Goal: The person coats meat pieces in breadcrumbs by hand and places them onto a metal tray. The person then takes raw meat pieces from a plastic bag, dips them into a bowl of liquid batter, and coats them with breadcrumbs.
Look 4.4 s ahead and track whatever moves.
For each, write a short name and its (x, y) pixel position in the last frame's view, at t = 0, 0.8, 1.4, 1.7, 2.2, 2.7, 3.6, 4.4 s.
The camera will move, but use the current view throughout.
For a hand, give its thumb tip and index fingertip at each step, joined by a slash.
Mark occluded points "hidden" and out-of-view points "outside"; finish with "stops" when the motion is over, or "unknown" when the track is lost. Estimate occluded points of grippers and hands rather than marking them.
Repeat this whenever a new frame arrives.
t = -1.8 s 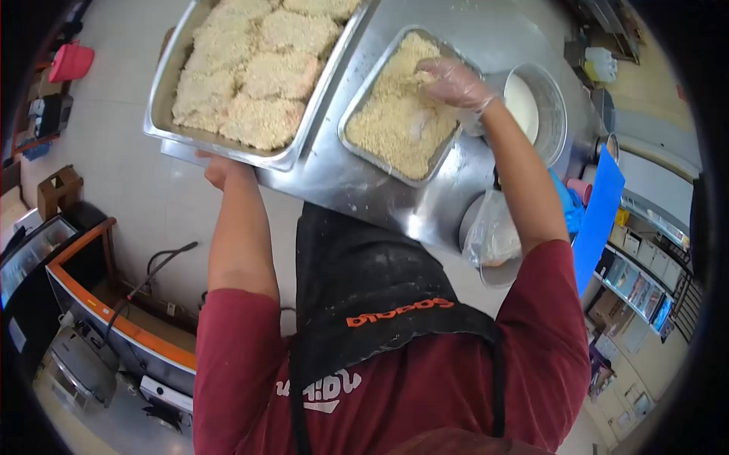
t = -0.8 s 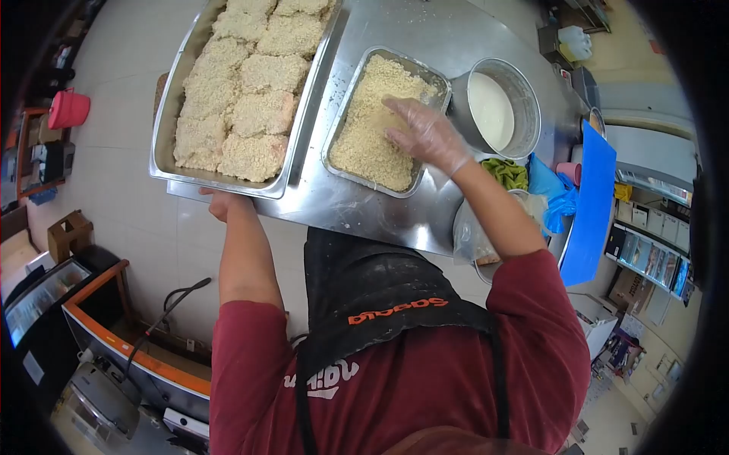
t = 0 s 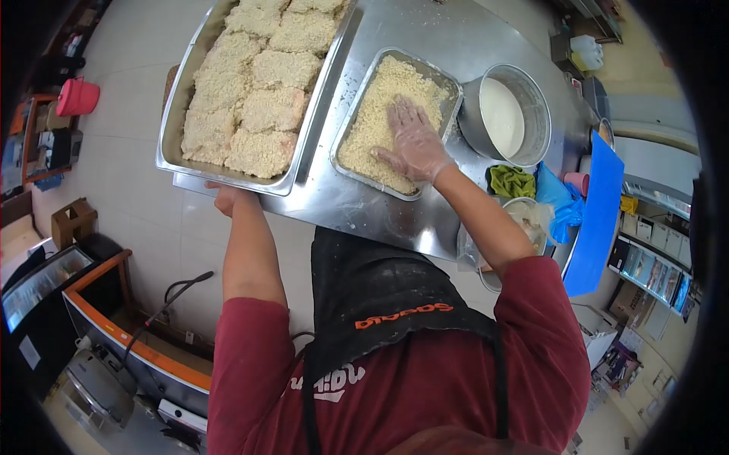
right hand: (376, 148)/(396, 104) (376, 133)/(387, 98) (380, 151)/(392, 116) (377, 168)/(387, 130) (400, 129)/(400, 103) (409, 131)/(409, 115) (379, 163)/(417, 141) (382, 160)/(382, 136)

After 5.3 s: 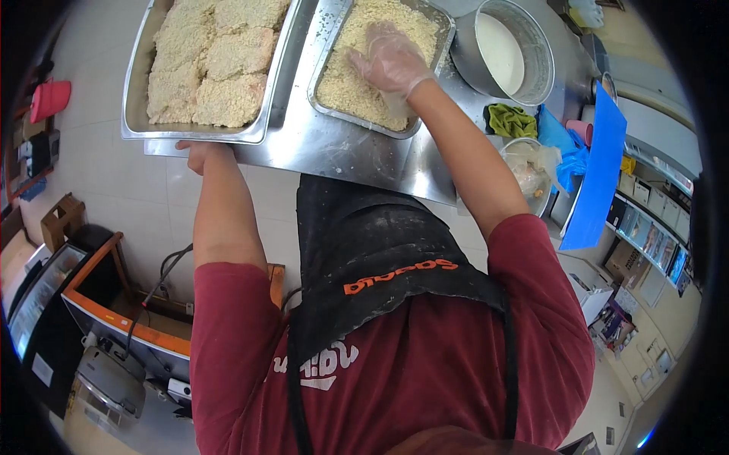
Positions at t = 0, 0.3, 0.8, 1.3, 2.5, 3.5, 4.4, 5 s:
meat cutlet: hidden hidden (393, 50) (383, 67) outside hidden hidden hidden
right hand: (352, 53)/(373, 28) (361, 67)/(375, 61) (418, 37)/(404, 31) (394, 55)/(395, 45) outside outside (359, 86)/(352, 79) outside

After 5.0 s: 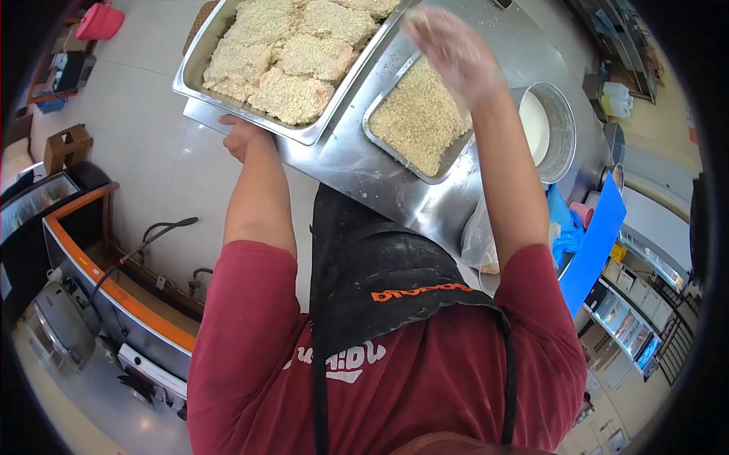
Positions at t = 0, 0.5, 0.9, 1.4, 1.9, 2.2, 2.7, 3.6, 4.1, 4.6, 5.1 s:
meat cutlet: hidden hidden hidden hidden hidden hidden (516, 239) (527, 269) (525, 267) (527, 254) (521, 250)
clear plastic bag: (478, 237) (478, 237) (478, 237) (494, 227) (491, 216) (503, 219) (539, 257) (538, 236) (520, 230) (513, 225) (513, 225)
left hand: (221, 119)/(247, 135) (221, 119)/(243, 134) (237, 97)/(240, 124) (258, 82)/(245, 107) (246, 108)/(235, 131) (221, 116)/(239, 135) (253, 131)/(231, 111) (249, 135)/(242, 112) (246, 139)/(242, 118) (244, 141)/(241, 122) (244, 142)/(240, 125)
right hand: (433, 19)/(415, 9) (496, 98)/(489, 90) (536, 271)/(535, 268) (522, 249)/(521, 238) (485, 237)/(488, 225) (491, 233)/(494, 224) (521, 264)/(528, 250) (546, 270)/(543, 263) (541, 261)/(537, 253) (541, 263)/(544, 264) (535, 252)/(539, 242)

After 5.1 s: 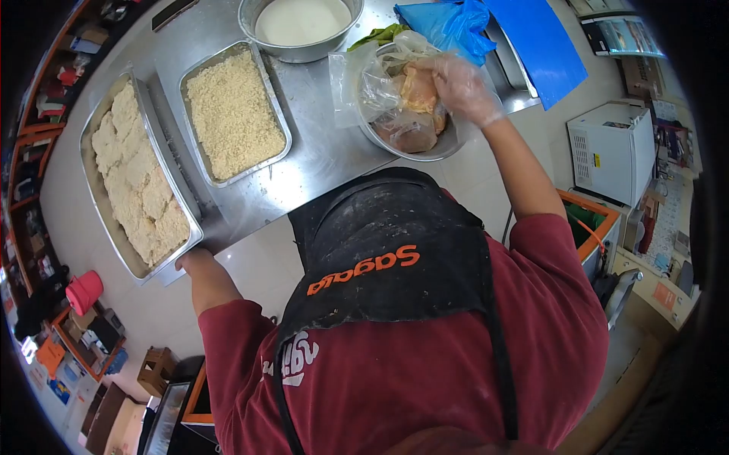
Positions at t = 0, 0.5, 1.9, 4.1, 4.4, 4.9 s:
meat cutlet: (418, 89) (419, 90) (306, 1) (302, 18) (298, 13) (291, 6)
left hand: (206, 260)/(197, 253) (200, 256)/(190, 252) (205, 249)/(191, 249) (198, 250)/(180, 268) (200, 249)/(181, 266) (193, 249)/(196, 266)
right hand: (427, 73)/(423, 61) (439, 82)/(450, 83) outside outside stops

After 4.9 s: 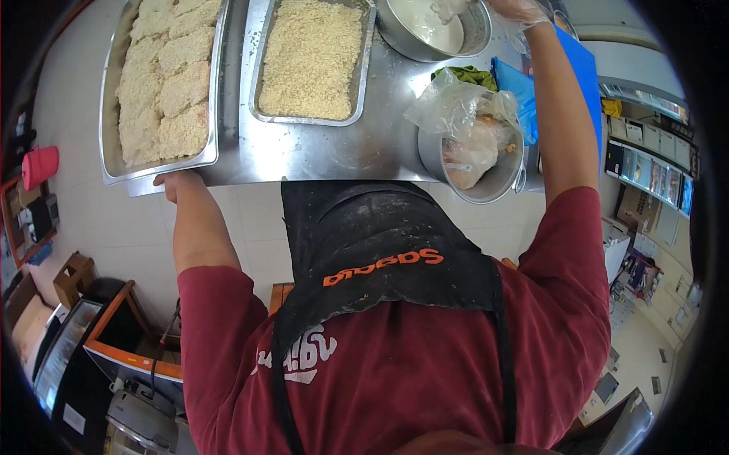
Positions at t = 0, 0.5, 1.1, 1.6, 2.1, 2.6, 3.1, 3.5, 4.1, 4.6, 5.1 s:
meat cutlet: (448, 9) (351, 27) (304, 67) hidden hidden hidden hidden hidden hidden hidden (305, 47)
left hand: (175, 169)/(169, 188) (159, 177)/(180, 189) (157, 179)/(182, 184) stops
right hand: outside (372, 1)/(391, 2) (338, 57)/(329, 33) (294, 80)/(280, 42) (289, 37)/(293, 17) (324, 68)/(316, 25) (322, 47)/(318, 23) (292, 90)/(298, 49) (280, 90)/(287, 52) (296, 59)/(307, 41) (313, 50)/(320, 44)

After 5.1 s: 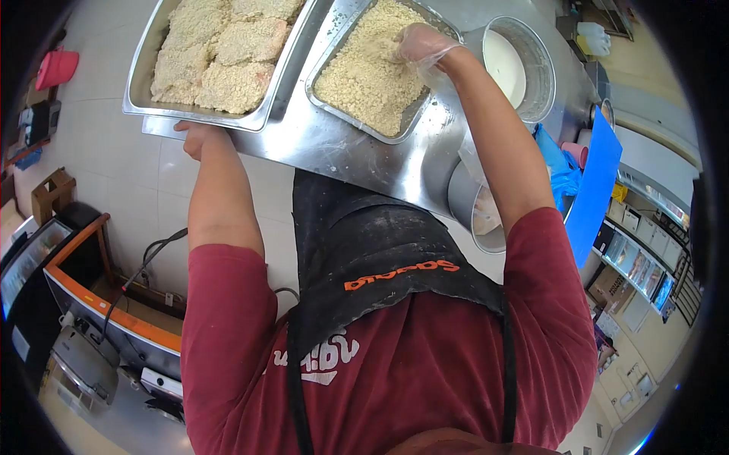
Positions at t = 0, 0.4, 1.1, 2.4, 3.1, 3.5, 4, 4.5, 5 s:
meat cutlet: (385, 50) (407, 34) (379, 58) hidden hidden hidden hidden hidden (394, 63)
right hand: (394, 57)/(400, 53) (417, 30)/(424, 25) (354, 109)/(394, 72) (397, 45)/(412, 33) (366, 56)/(385, 40) (352, 95)/(376, 59) (368, 72)/(386, 51) (381, 72)/(384, 69) (415, 35)/(409, 26)

